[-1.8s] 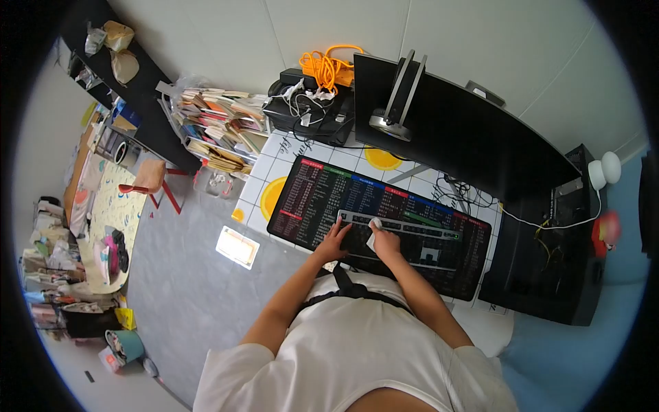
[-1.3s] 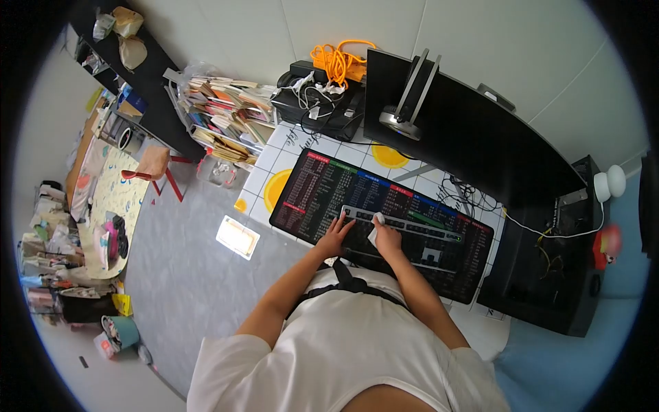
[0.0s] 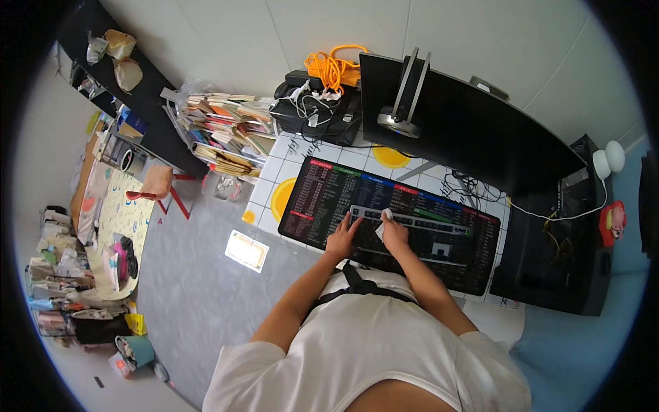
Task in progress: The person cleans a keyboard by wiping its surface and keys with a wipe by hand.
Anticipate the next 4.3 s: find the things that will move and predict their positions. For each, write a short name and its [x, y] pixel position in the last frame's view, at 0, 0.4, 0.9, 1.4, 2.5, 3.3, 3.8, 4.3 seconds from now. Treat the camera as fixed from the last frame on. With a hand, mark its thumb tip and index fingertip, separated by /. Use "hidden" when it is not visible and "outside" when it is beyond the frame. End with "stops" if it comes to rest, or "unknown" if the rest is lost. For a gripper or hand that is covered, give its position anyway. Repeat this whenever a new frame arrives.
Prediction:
right hand: [390, 228]/[386, 211] [392, 227]/[385, 214] [392, 231]/[389, 213] [392, 230]/[387, 218] [402, 234]/[395, 218] [399, 233]/[392, 219] [405, 239]/[395, 220] [405, 233]/[392, 217]

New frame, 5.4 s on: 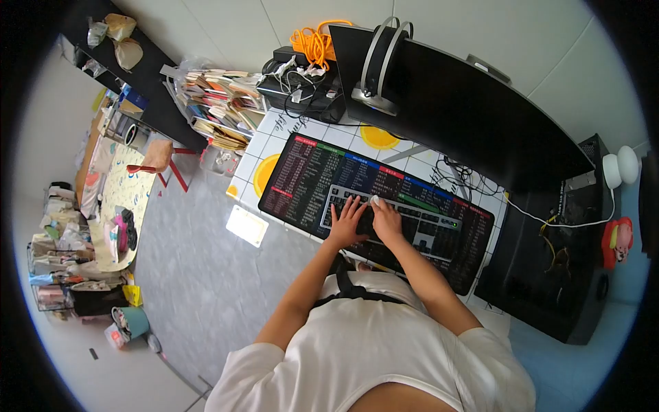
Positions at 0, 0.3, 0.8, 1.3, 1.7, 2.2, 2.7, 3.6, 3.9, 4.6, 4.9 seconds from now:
right hand: [380, 215]/[376, 201] [380, 215]/[377, 201] [381, 218]/[376, 202] [381, 218]/[377, 202] [379, 218]/[376, 200] [385, 213]/[377, 204] [376, 203]/[376, 198] [377, 205]/[380, 199] [377, 201]/[381, 200] [388, 213]/[385, 204] [390, 215]/[384, 201]

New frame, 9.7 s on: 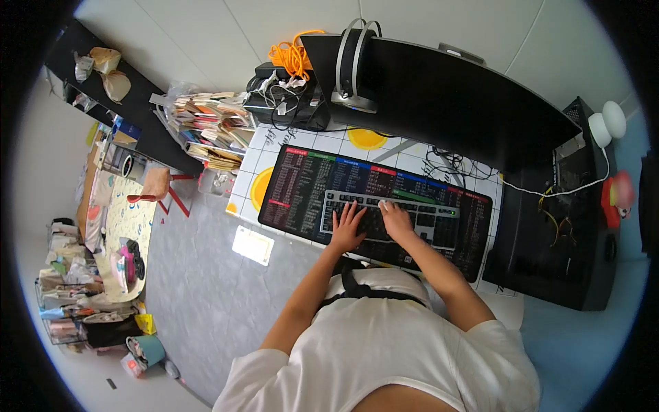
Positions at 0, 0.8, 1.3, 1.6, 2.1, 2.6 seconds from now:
left hand: [366, 238]/[366, 210] [364, 237]/[368, 211] [366, 237]/[367, 210] [371, 238]/[368, 210] [384, 237]/[375, 210] [384, 237]/[375, 209]

